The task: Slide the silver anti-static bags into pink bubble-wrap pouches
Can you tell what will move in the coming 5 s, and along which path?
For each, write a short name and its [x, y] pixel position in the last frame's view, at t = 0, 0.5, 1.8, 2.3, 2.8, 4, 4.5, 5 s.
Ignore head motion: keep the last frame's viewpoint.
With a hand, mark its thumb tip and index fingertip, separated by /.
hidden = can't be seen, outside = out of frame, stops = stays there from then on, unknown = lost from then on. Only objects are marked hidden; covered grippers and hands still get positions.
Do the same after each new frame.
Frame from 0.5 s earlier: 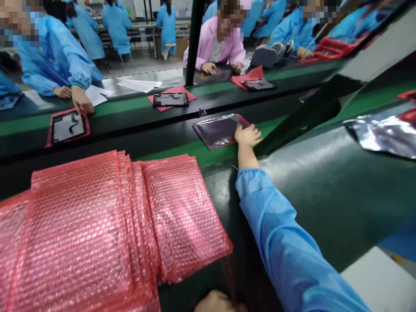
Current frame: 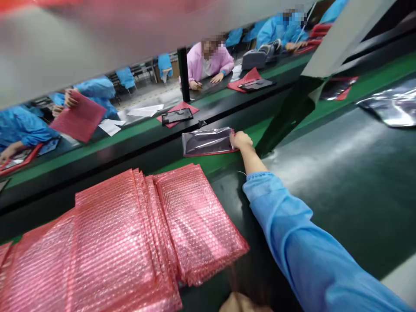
silver anti-static bag: [208, 142] [234, 159] [240, 189] [357, 226] outside outside outside [346, 268]
pink bubble-wrap pouch: [213, 151] [236, 173] [247, 217] [235, 184] [363, 311] [262, 191] [274, 199] [264, 187]
right hand: [228, 132]/[232, 136] [259, 157]/[258, 167] [262, 188]/[263, 189] outside outside outside outside outside

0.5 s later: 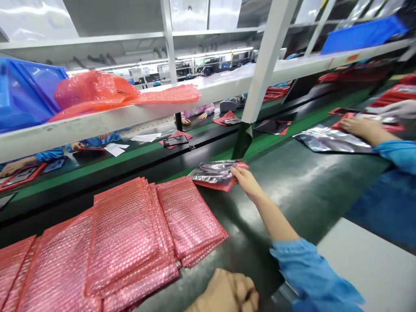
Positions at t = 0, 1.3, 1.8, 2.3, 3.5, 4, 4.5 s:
silver anti-static bag: [214, 172] [219, 192] [290, 211] outside [333, 281] [319, 288] [296, 250]
pink bubble-wrap pouch: [216, 182] [226, 214] [217, 191] [282, 249] [236, 196] [242, 200] [236, 192]
left hand: [255, 304]/[253, 305] [249, 253]/[249, 254] [236, 220]/[235, 218] [264, 228]/[259, 234] [244, 223]/[246, 220] [253, 223]/[254, 221] [234, 213]/[235, 210]
right hand: [229, 169]/[231, 177] [233, 190]/[235, 192] [348, 222]/[336, 223] outside [415, 303]/[401, 304] [381, 288]/[379, 302] [355, 267]/[348, 275]

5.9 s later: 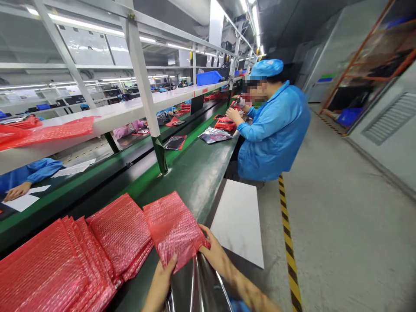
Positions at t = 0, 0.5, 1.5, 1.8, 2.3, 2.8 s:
silver anti-static bag: [197, 286] outside hidden hidden hidden hidden
pink bubble-wrap pouch: [174, 229] [170, 250] outside outside [152, 182] [128, 219]
right hand: [198, 250]/[197, 228] [206, 272]/[205, 275] outside outside [161, 152]/[165, 162] [148, 208]/[149, 204]

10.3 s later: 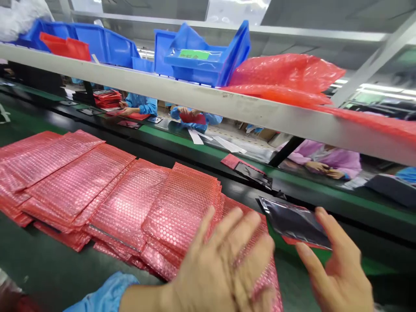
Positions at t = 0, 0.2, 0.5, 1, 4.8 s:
silver anti-static bag: [294, 222] [294, 222] [294, 222] [294, 222] [244, 194]
pink bubble-wrap pouch: [299, 241] [299, 241] [299, 241] [299, 241] [279, 210]
left hand: [272, 292]/[275, 246] [239, 234]/[219, 172] [208, 203]/[175, 152] [173, 178]/[160, 164] unknown
right hand: [296, 239]/[315, 211] [293, 236]/[329, 203] [247, 214]/[271, 181] [199, 197]/[213, 178] [278, 210]/[276, 218]

